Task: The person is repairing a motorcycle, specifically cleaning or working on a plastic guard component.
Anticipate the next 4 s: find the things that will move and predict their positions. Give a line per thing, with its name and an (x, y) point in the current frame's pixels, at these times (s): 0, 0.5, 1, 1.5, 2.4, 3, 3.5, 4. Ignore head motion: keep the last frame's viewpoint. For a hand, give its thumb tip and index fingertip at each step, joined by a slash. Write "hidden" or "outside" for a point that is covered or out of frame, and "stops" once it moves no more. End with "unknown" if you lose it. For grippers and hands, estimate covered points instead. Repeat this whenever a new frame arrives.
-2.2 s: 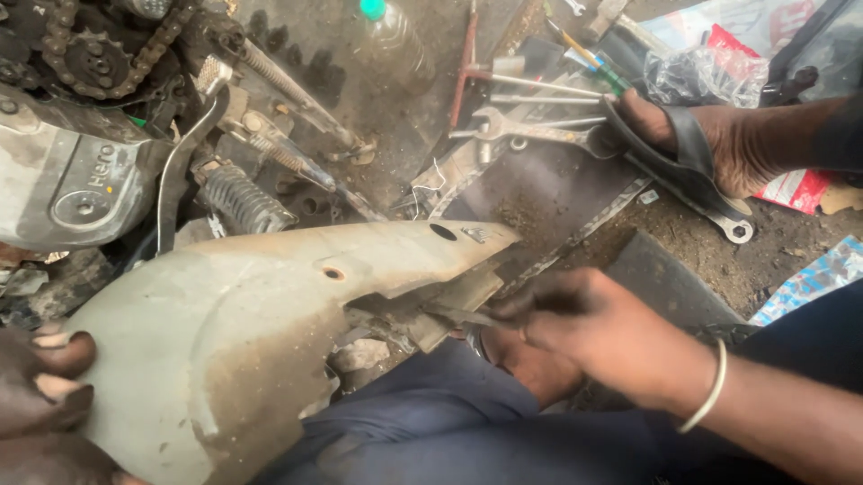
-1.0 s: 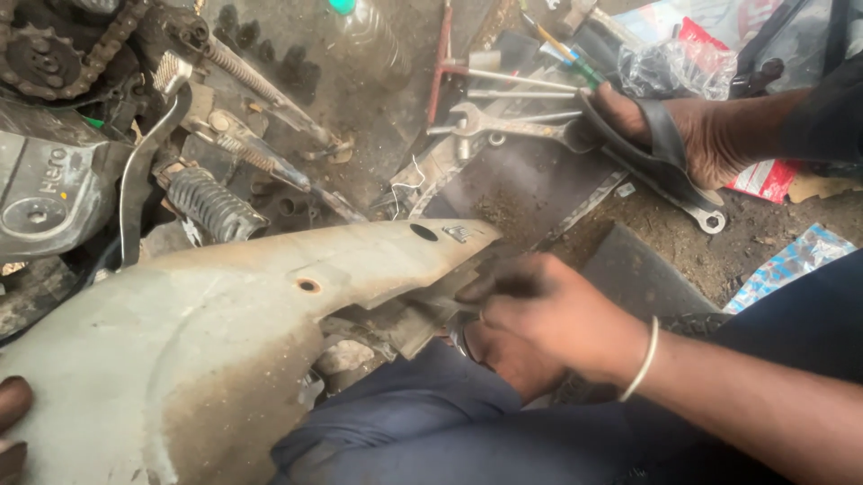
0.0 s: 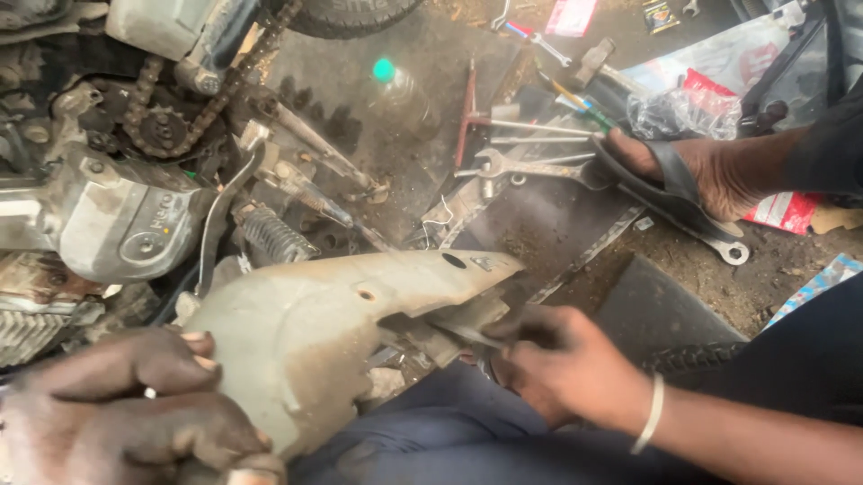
grey plastic guard cover: (293, 356) (312, 358) (317, 340) (301, 344) (310, 359) (308, 355) (314, 359) (312, 361)
flat metal scraper blade: (469, 334) (477, 358) (460, 327) (465, 340) (465, 359) (483, 356) (460, 354) (477, 360)
right hand: (512, 359)/(489, 345) (516, 371)/(495, 357) (495, 345)/(486, 326) (490, 352)/(477, 341) (506, 360)/(495, 339) (531, 377)/(507, 358) (491, 367)/(475, 353) (511, 367)/(496, 351)

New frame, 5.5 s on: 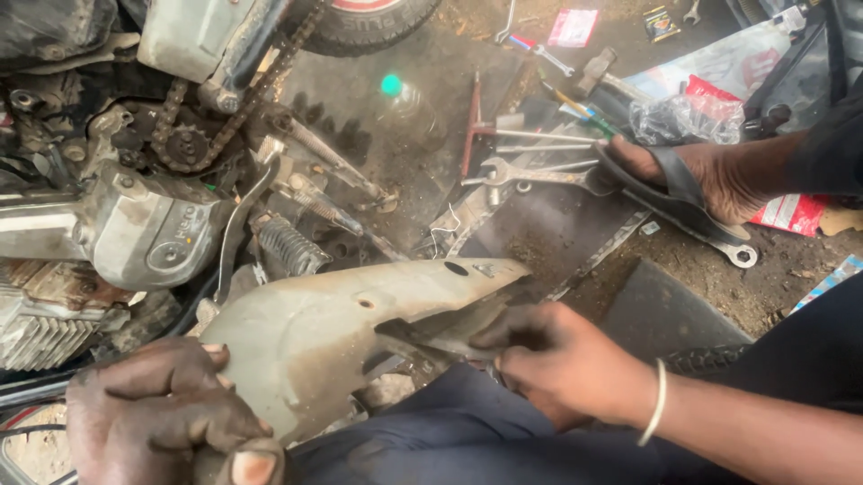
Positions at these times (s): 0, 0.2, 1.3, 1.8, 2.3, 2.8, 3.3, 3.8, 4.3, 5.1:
flat metal scraper blade: (461, 349) (453, 337) (454, 340) (461, 346) (462, 339) (420, 327) (441, 332) (456, 345) (441, 347) (440, 327)
left hand: (284, 443)/(246, 433) (303, 443)/(256, 439) (301, 444)/(252, 436) (299, 447)/(245, 429) (273, 424)/(239, 435) (289, 411)/(237, 412) (297, 409)/(249, 407) (263, 403)/(242, 414) (255, 435)/(224, 432) (248, 432)/(216, 430)
right hand: (500, 364)/(478, 352) (489, 356)/(470, 343) (487, 355)/(468, 339) (501, 358)/(476, 344) (509, 351)/(483, 341) (448, 343)/(426, 328) (475, 349)/(449, 332) (522, 377)/(475, 349) (506, 371)/(473, 343) (510, 354)/(468, 329)

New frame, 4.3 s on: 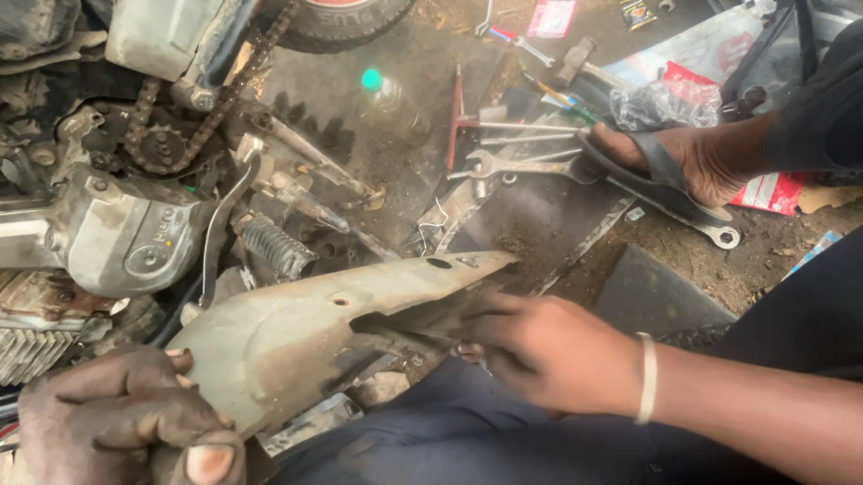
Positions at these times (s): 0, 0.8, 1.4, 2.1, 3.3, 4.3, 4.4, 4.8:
grey plastic guard cover: (289, 330) (281, 325) (277, 321) (283, 314) (261, 317) (258, 313) (253, 316) (266, 319)
flat metal scraper blade: (425, 337) (424, 318) (409, 313) (412, 331) (403, 315) (397, 310) (423, 311) (400, 326)
left hand: (237, 429)/(206, 428) (228, 425)/(196, 425) (214, 435)/(191, 425) (222, 397)/(196, 398) (192, 393)/(174, 406) (207, 380)/(181, 396) (196, 384)/(173, 397) (204, 390)/(171, 393)
right hand: (489, 358)/(457, 332) (494, 342)/(452, 318) (471, 339)/(433, 315) (472, 356)/(435, 326) (439, 343)/(423, 315) (432, 331)/(416, 303) (455, 327)/(436, 299) (442, 346)/(418, 320)

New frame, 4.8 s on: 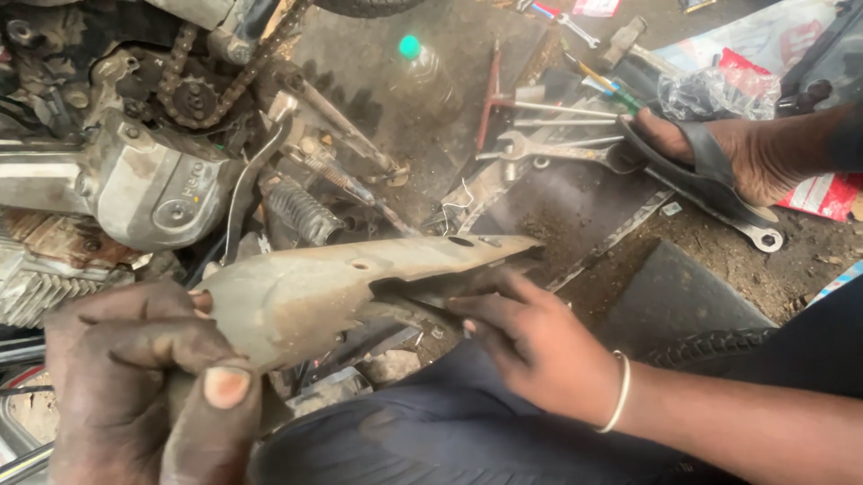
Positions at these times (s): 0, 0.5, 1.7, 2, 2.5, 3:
grey plastic guard cover: (310, 291) (311, 296) (310, 297) (305, 304) (308, 315) (298, 322)
flat metal scraper blade: (434, 310) (443, 312) (477, 293) (495, 300) (512, 316) (500, 319)
left hand: (249, 358)/(214, 359) (249, 366)/(216, 368) (242, 363)/(215, 369) (232, 372)/(198, 371) (245, 439)/(216, 424) (187, 452)/(204, 429)
right hand: (476, 332)/(453, 304) (486, 340)/(463, 313) (513, 313)/(499, 293) (538, 315)/(525, 300) (554, 337)/(542, 320) (540, 338)/(528, 320)

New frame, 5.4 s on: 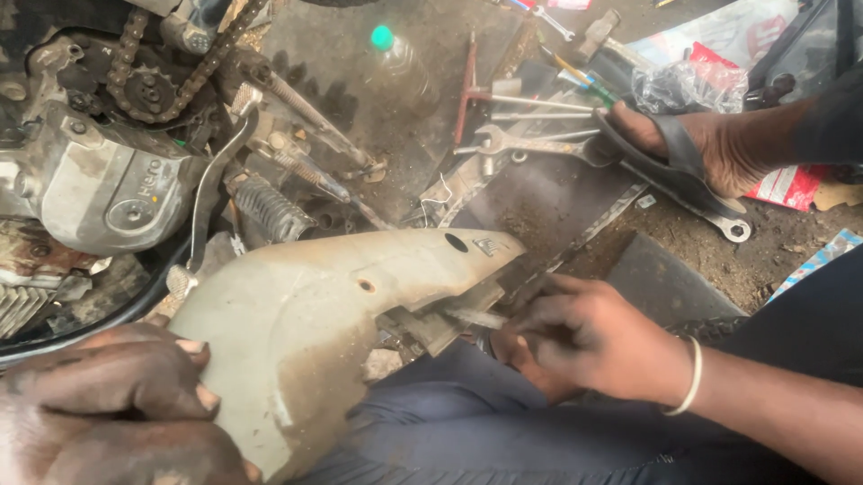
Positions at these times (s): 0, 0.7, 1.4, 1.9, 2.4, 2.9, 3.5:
grey plastic guard cover: (303, 326) (318, 335) (325, 339) (329, 344) (339, 350) stops
flat metal scraper blade: (479, 318) (521, 308) (498, 299) (497, 301) (479, 314) (466, 325) (468, 329)
left hand: (194, 466)/(172, 457) outside/(242, 463) (309, 457)/(262, 442) (330, 452)/(284, 449) (319, 478)/(284, 459) (314, 478)/(279, 466) outside/(286, 473)
right hand: (541, 349)/(515, 329) (548, 334)/(527, 281) (516, 319)/(516, 284) (518, 323)/(522, 290) (503, 338)/(513, 312) (493, 336)/(501, 325) (487, 336)/(499, 335)

